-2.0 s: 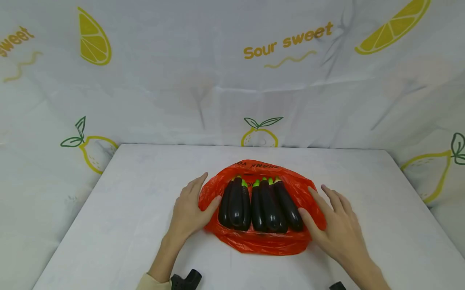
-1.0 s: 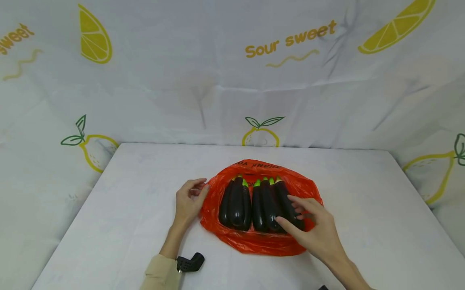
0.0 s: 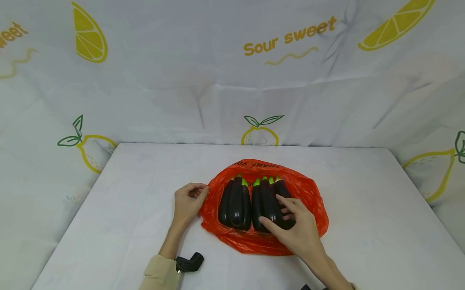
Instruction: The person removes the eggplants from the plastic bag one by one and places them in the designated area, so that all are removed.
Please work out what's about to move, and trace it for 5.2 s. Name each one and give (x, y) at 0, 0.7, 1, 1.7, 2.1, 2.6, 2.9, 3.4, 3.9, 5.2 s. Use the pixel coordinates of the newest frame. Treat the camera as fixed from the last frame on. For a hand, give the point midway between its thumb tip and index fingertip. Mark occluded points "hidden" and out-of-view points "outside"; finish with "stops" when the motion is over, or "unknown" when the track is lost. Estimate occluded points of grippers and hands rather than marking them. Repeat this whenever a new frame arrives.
dark purple eggplant: (270, 204) (268, 203) (268, 203) (278, 195) (304, 181) (324, 179) (331, 181) (334, 189) (331, 195) (330, 195)
right hand: (273, 209) (275, 211) (276, 211) (290, 206) (316, 194) (336, 191) (343, 194) (345, 199) (341, 205) (342, 204)

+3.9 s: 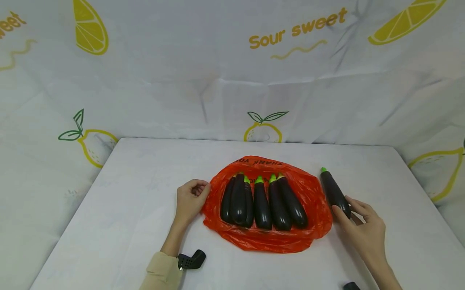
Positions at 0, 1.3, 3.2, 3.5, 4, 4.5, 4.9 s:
right hand: (345, 204) (346, 203) (313, 196) (292, 197) (268, 200) (261, 200) (253, 202)

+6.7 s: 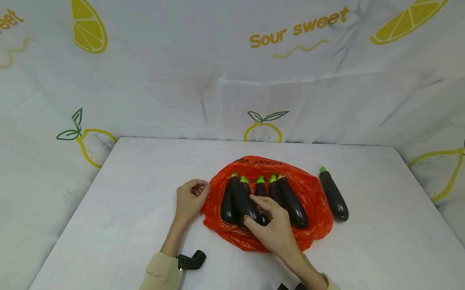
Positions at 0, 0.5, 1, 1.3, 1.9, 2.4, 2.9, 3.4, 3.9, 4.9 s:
dark purple eggplant: (245, 201) (250, 202) (260, 202) (267, 199) (288, 190) (307, 185) (332, 183) (347, 184) (351, 187) (347, 191)
right hand: (252, 208) (258, 211) (267, 211) (277, 207) (300, 199) (320, 194) (345, 191) (360, 191) (366, 193) (361, 196)

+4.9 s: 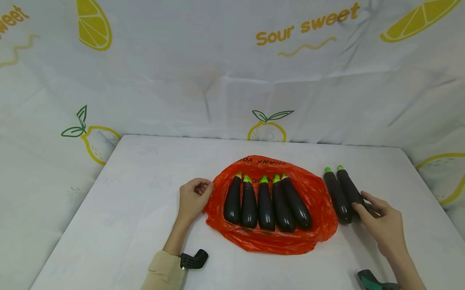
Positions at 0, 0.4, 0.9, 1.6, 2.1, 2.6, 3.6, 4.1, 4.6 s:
right hand: (366, 198) (366, 198) (365, 200) (365, 200) (368, 196) (357, 197) (321, 202) (310, 207) (305, 211)

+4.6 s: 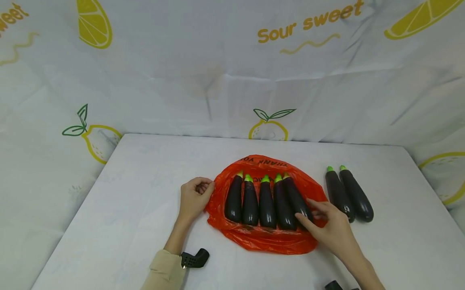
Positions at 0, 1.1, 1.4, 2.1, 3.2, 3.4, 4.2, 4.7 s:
dark purple eggplant: (298, 200) (298, 199) (298, 199) (301, 199) (337, 189) (343, 188) (366, 186) (377, 187)
right hand: (307, 211) (309, 210) (308, 210) (312, 211) (351, 202) (358, 201) (382, 197) (394, 197)

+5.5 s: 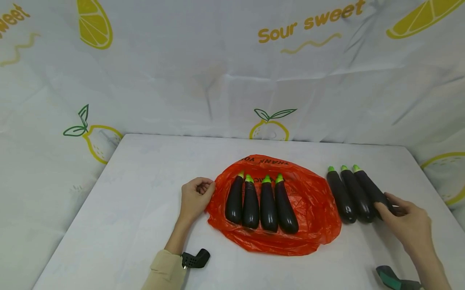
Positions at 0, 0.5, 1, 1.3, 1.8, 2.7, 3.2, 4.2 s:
right hand: (391, 200) (388, 200) (387, 200) (388, 199) (391, 198) (373, 195) (361, 198) (318, 205)

